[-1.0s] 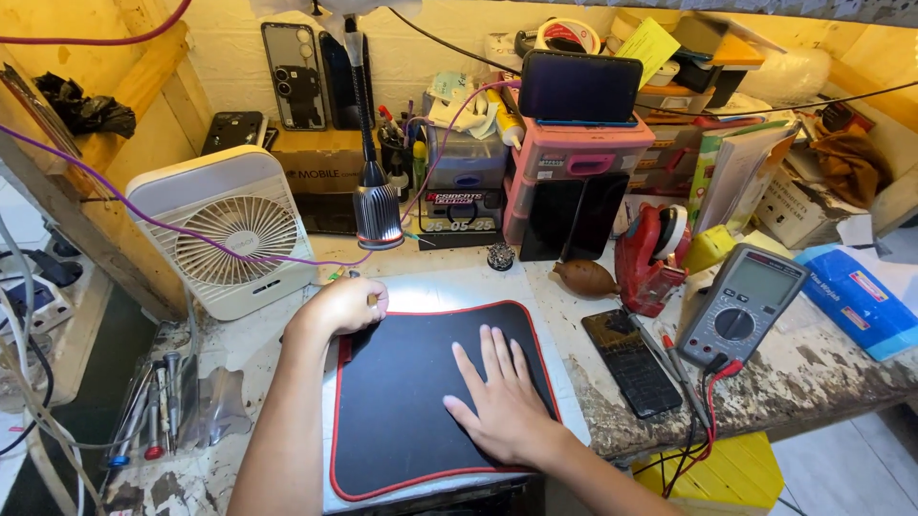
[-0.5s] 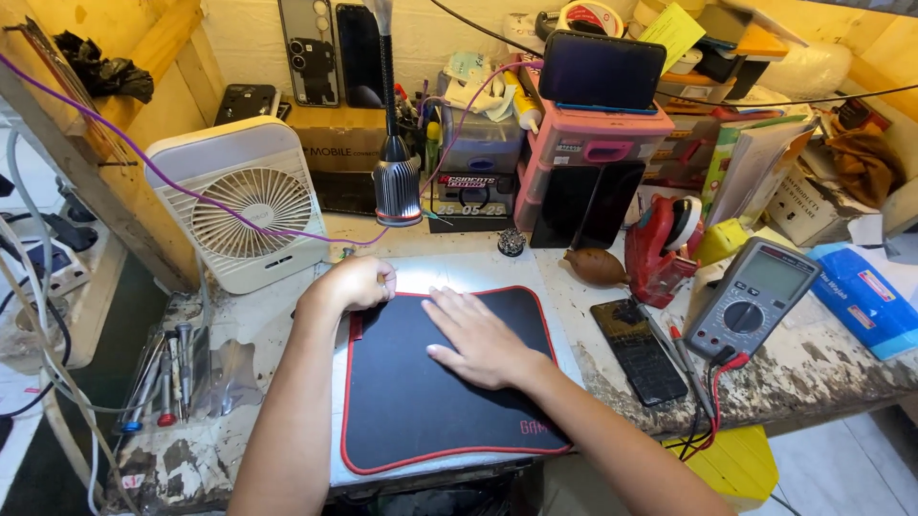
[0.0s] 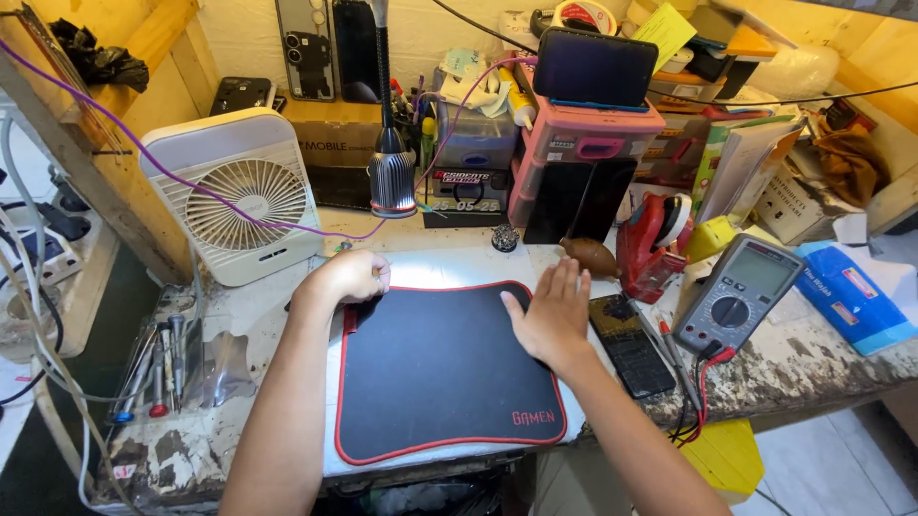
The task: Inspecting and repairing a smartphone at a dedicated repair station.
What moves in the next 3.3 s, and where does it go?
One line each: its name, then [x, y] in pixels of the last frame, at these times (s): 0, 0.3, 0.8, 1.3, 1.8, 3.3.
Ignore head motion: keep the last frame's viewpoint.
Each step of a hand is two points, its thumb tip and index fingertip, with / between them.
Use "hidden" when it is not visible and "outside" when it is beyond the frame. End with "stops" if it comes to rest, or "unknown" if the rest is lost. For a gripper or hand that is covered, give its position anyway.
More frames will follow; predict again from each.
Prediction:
right hand: [497, 304]/[543, 278] [382, 409]/[373, 352] [464, 314]/[497, 276] [414, 362]/[397, 364] [428, 411]/[412, 394] [509, 363]/[498, 375]

